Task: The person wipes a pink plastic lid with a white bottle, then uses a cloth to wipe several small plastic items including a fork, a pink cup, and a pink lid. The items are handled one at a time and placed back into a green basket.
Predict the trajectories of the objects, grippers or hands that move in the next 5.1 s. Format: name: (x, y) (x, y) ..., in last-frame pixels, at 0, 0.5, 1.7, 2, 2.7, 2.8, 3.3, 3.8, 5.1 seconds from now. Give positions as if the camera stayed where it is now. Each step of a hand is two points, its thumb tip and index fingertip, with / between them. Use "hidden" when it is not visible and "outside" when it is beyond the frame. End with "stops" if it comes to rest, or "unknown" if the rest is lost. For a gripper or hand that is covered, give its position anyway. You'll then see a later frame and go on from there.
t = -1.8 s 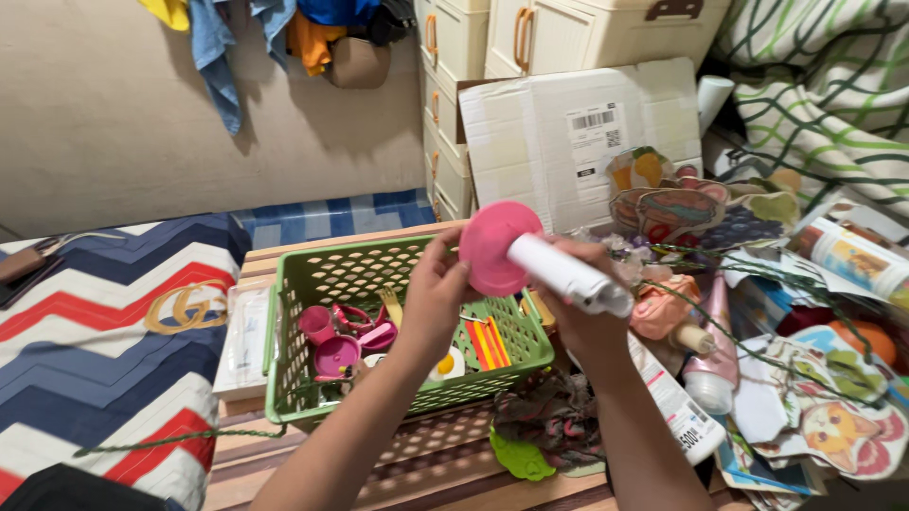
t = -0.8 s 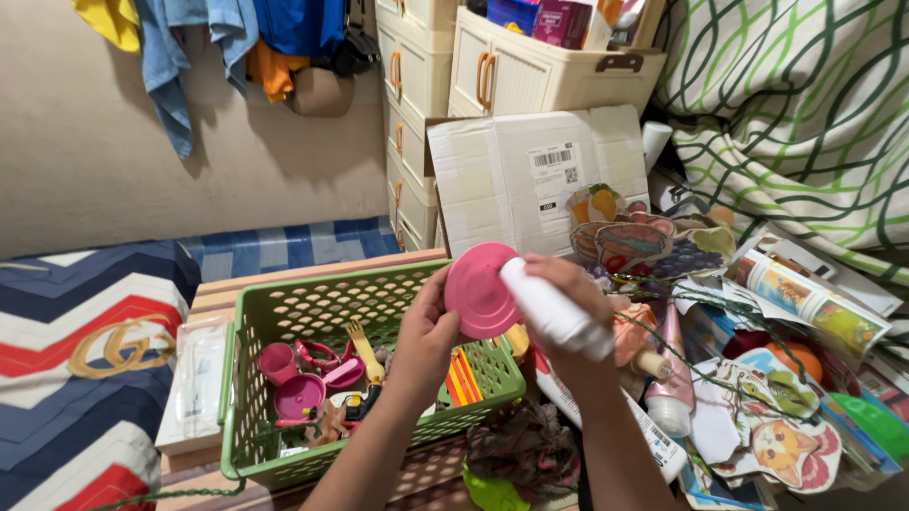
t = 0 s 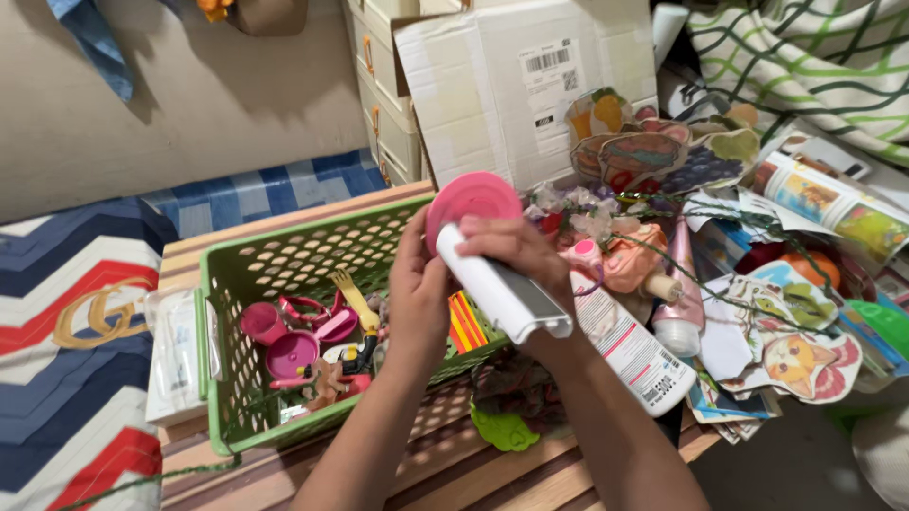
round pink plastic lid: (474, 220) (461, 215) (597, 270) stops
small white bottle: hidden hidden (608, 258) (604, 247) (470, 326) (461, 340) (446, 370) stops
gray and pink cloth: (514, 390) (514, 390) (514, 390) (514, 390) (514, 390) (514, 390) (529, 403) (566, 307) (529, 221)
yellow toy fork: (357, 301) (357, 301) (357, 301) (357, 301) hidden hidden hidden hidden (531, 237)
left hand: (446, 250)/(440, 199) (440, 250)/(436, 193) (480, 246)/(470, 184) (417, 249)/(428, 232) (378, 293)/(367, 283) (381, 290)/(373, 277) (370, 304)/(369, 295) (374, 306)/(367, 295) (519, 261)/(525, 232)
right hand: (482, 252)/(487, 221) (481, 238)/(494, 203) (579, 251)/(588, 236) (575, 242)/(588, 217) (447, 314)/(463, 262) (442, 319)/(459, 281) (547, 424)/(525, 377) (616, 232)/(596, 229) (548, 173)/(525, 176)

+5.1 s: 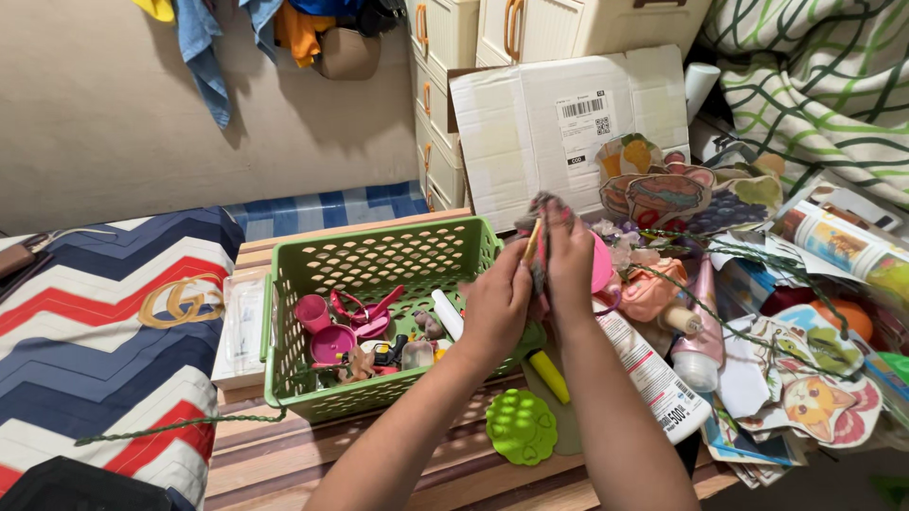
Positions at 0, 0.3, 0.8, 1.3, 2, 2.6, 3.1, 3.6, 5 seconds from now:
gray and pink cloth: (540, 244) (520, 256) (537, 255) (520, 261) (531, 259) (516, 254) (512, 244) (520, 270) (550, 266)
yellow toy fork: (531, 244) (508, 235) (518, 239) (501, 227) (510, 253) (498, 233) (493, 246) (489, 259) (501, 236)
left hand: (524, 270)/(531, 248) (509, 258)/(510, 253) (513, 266)/(514, 257) (500, 243)/(492, 245) (498, 271)/(497, 270) (484, 262)/(484, 255) (507, 276)/(502, 268) (488, 273)/(484, 267) (483, 265)/(488, 250)
right hand: (555, 201)/(538, 205) (526, 247)/(522, 217) (529, 256)/(518, 240) (523, 247)/(518, 229) (533, 240)/(533, 207) (519, 268)/(521, 226) (524, 226)/(535, 195) (539, 239)/(532, 221) (590, 223)/(567, 220)

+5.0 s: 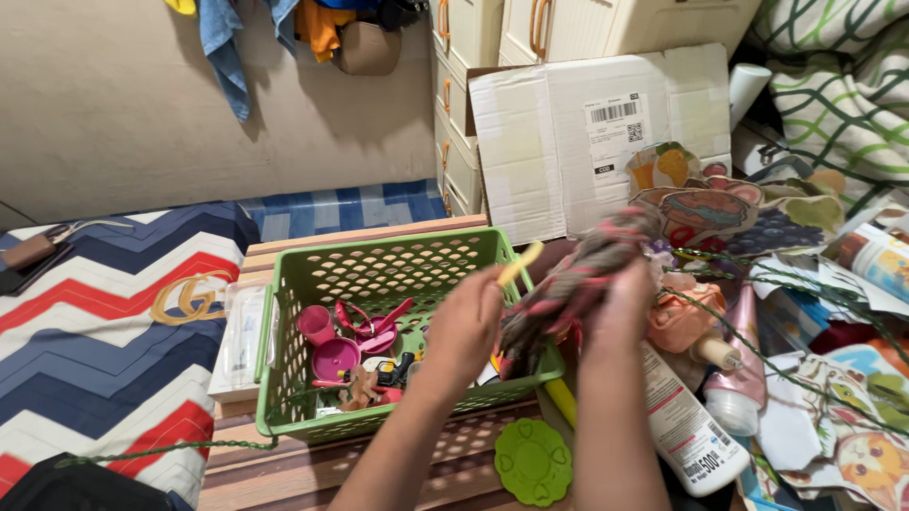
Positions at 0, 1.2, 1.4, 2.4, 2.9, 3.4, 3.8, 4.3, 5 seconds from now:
gray and pink cloth: (575, 288) (626, 251) (666, 221) (616, 210) (536, 262) (529, 277) (535, 277) (558, 278) (565, 284)
yellow toy fork: (518, 264) (522, 263) (531, 285) (586, 413) stops
pink toy watch: (371, 319) (371, 319) (371, 319) (371, 319) (371, 319) (414, 306) (492, 249) (506, 322) (487, 297)
left hand: (498, 284)/(504, 267) (502, 285)/(491, 279) (541, 291)/(528, 287) (537, 244)/(552, 224) (425, 270)/(426, 264) (421, 299)/(412, 301) (494, 242)/(498, 249) (526, 305)/(517, 256) (539, 303)/(550, 262)
right hand: (624, 236)/(597, 231) (692, 186)/(660, 173) (759, 147)/(733, 124) (669, 157)/(634, 141) (569, 243)/(526, 228) (551, 256)/(531, 248) (539, 271)/(530, 250) (589, 252)/(564, 243) (567, 275)/(579, 241)

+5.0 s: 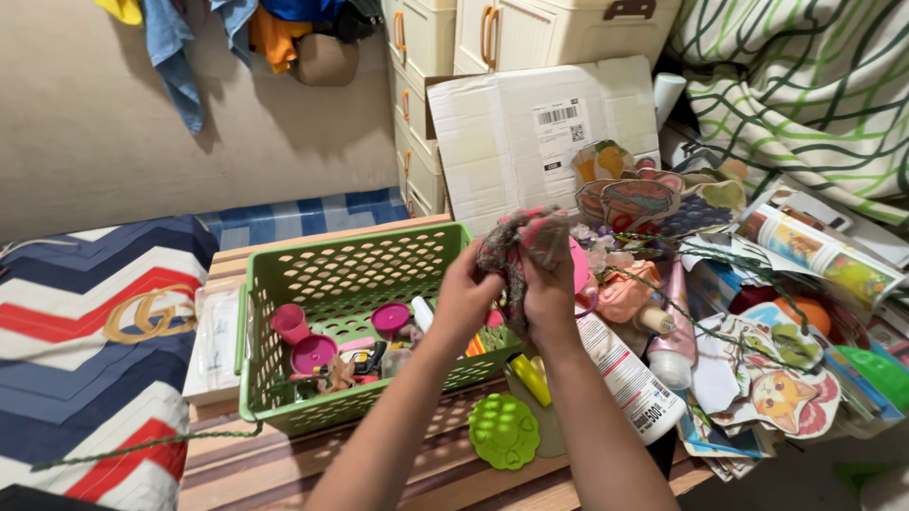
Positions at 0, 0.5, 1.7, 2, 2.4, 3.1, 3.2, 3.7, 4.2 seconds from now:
gray and pink cloth: (521, 255) (563, 251) (471, 252) (488, 272) (458, 256) (497, 254) (501, 246) (514, 262) (505, 272)
pink toy watch: (452, 260) (438, 243) (434, 261) (442, 259) (442, 250) (442, 234) (454, 236) (469, 238) (466, 257)
left hand: (501, 275)/(508, 239) (447, 253)/(440, 230) (453, 255)/(463, 232) (459, 259)/(473, 235) (455, 256)/(454, 227) (461, 261)/(461, 235) (473, 267)/(464, 236) (484, 270)/(480, 227) (474, 259)/(485, 238)
right hand: (523, 247)/(531, 218) (588, 216)/(558, 203) (501, 282)/(491, 222) (496, 245)/(493, 236) (471, 246)/(471, 220) (482, 271)/(497, 228) (487, 267)/(498, 225) (521, 230)/(518, 247) (488, 278)/(491, 226)

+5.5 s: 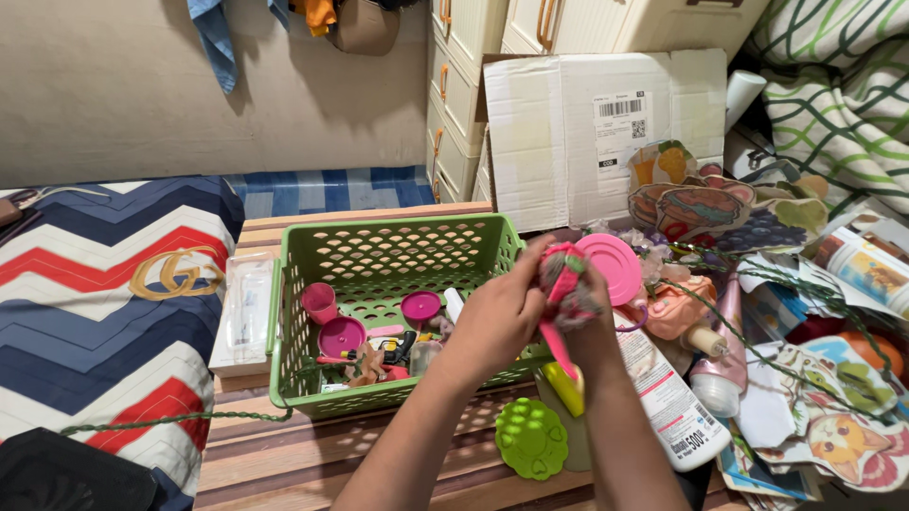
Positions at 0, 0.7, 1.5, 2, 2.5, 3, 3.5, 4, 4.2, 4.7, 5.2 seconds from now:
gray and pink cloth: (568, 288) (576, 278) (556, 288) (525, 310) (516, 341) (652, 298) (551, 279) (556, 280) (551, 281) (561, 273) (605, 253)
pink toy watch: (561, 287) (527, 277) (527, 267) (497, 255) (454, 258) (571, 362) (501, 396) (529, 405) stops
small magenta plastic lid: (420, 305) (420, 305) (420, 305) (420, 305) (420, 305) (420, 305) (420, 305) (433, 326) (437, 333) (489, 307) (582, 262)
left hand: (534, 290)/(547, 238) (549, 288)/(547, 233) (533, 286)/(536, 243) (502, 257)/(492, 229) (466, 261)/(454, 240) (569, 376)/(600, 348) (552, 464)/(568, 441) (438, 332)/(428, 322) (445, 340)/(438, 318) (509, 275)/(503, 265) (566, 262)/(572, 244)
right hand: (573, 271)/(554, 259) (598, 268)/(578, 232) (555, 292)/(554, 259) (536, 302)/(537, 269) (520, 350)/(520, 311) (676, 289)/(656, 248) (580, 269)/(557, 256) (584, 269)/(564, 258) (581, 271)/(560, 261) (575, 277)/(567, 249) (643, 227)/(597, 218)

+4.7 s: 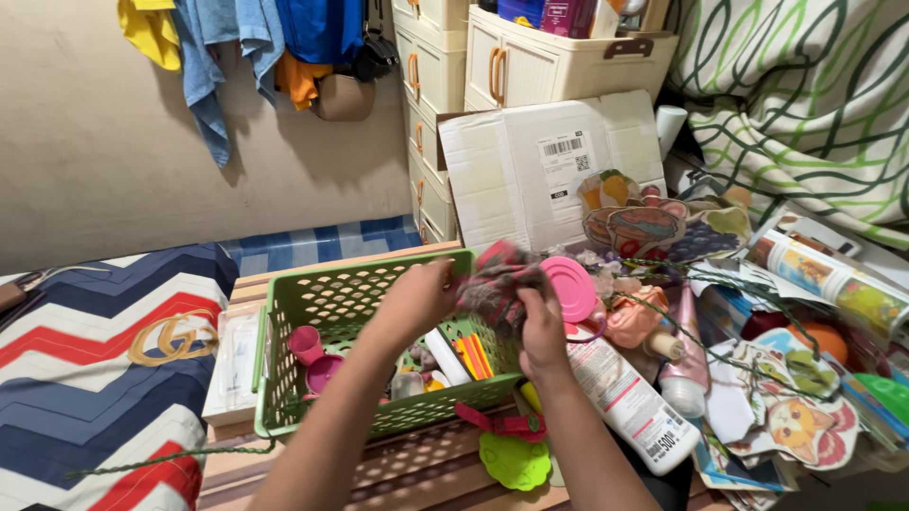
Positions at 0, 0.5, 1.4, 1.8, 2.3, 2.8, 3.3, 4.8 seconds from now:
gray and pink cloth: (500, 284) (527, 260) (462, 284) (459, 303) (472, 305) (487, 302) (470, 313) (450, 303)
small magenta plastic lid: (439, 321) (495, 265) (448, 270) (445, 273) (456, 276) (467, 279) (443, 267) (428, 264)
left hand: (458, 291)/(453, 284) (495, 271)/(501, 256) (432, 250)/(459, 243) (428, 258)/(457, 248) (445, 268)/(477, 258) (453, 266)/(486, 256) (424, 257)/(463, 246) (422, 257)/(460, 248)
right hand: (511, 285)/(504, 262) (552, 234)/(518, 231) (470, 296)/(464, 270) (471, 315)/(461, 289) (486, 325)/(468, 286) (505, 321)/(488, 276) (485, 328)/(469, 289) (466, 329)/(448, 280)

